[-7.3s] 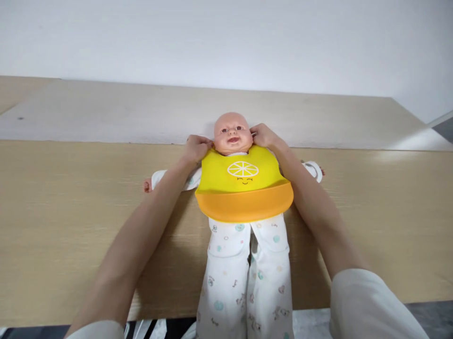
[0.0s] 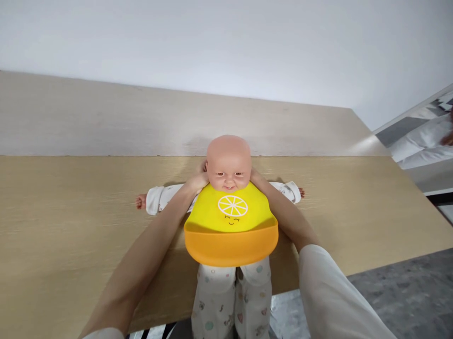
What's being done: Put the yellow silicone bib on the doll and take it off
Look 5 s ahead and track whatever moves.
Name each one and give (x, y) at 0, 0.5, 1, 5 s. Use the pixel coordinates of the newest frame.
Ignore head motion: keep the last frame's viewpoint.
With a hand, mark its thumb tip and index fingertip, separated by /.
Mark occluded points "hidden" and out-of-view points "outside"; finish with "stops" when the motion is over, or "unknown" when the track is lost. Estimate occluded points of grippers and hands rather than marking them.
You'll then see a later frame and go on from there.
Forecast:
left hand: (225, 173)/(218, 165) (226, 174)/(218, 167) (213, 167)/(217, 160) (207, 209)/(213, 217)

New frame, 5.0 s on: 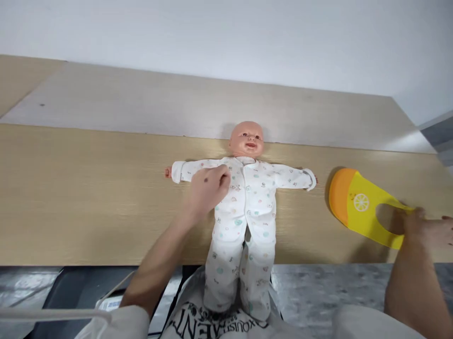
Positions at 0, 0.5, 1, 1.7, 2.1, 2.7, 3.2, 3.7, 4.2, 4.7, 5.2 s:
baby doll in white pajamas: (246, 202) (245, 203) (246, 200) (237, 166) (234, 155) (231, 154) (233, 156) stops
left hand: (224, 180)/(228, 186) (221, 207)/(223, 195) (236, 198)/(228, 182) (229, 162)/(223, 148) (227, 149)/(221, 137) (224, 145)/(218, 134) (218, 147)/(216, 136) (218, 146)/(215, 136) (208, 141)/(208, 135) (165, 131)/(165, 134) (168, 135)/(164, 136)

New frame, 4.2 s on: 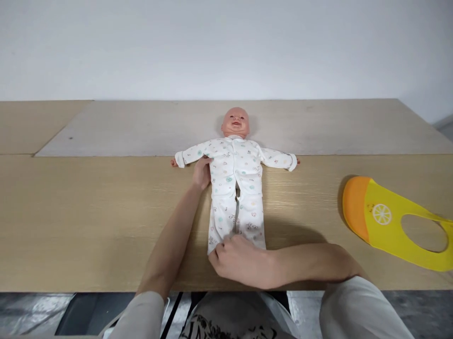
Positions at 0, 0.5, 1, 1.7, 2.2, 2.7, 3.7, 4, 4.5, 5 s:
yellow silicone bib with orange pocket: (385, 218) (385, 218) (385, 218) (385, 218) (385, 218) hidden hidden (395, 216) (347, 192) (254, 185)
left hand: (211, 159)/(212, 154) (172, 153)/(172, 155) (175, 156)/(172, 157) (169, 160)/(164, 160) (204, 171)/(204, 172) (223, 264)/(227, 248) (200, 267)/(200, 260) (218, 217)/(227, 212) (243, 153)/(250, 155) (196, 164)/(226, 152)
right hand: (223, 256)/(221, 259) (226, 259)/(225, 262) (231, 253)/(224, 252) (418, 236)/(421, 239) (437, 249)/outside unknown

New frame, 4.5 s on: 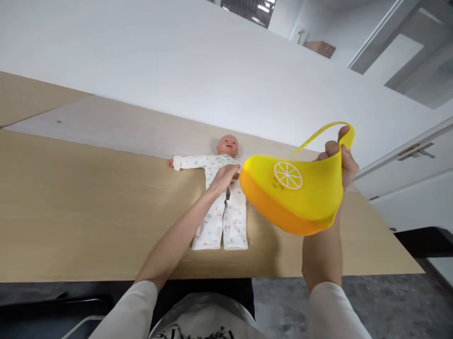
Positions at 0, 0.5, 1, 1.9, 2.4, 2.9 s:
yellow silicone bib with orange pocket: (294, 186) (243, 184) (232, 171) (224, 169) stops
left hand: (239, 163)/(241, 167) (219, 159)/(229, 160) (213, 150)/(218, 155) (212, 148)/(216, 146) (217, 147)/(219, 149) (215, 152)/(216, 151)
right hand: (341, 147)/(340, 131) (270, 149)/(268, 138) (274, 152)/(270, 143) (245, 149)/(243, 150) (237, 153)/(236, 152) (236, 157)/(236, 156)

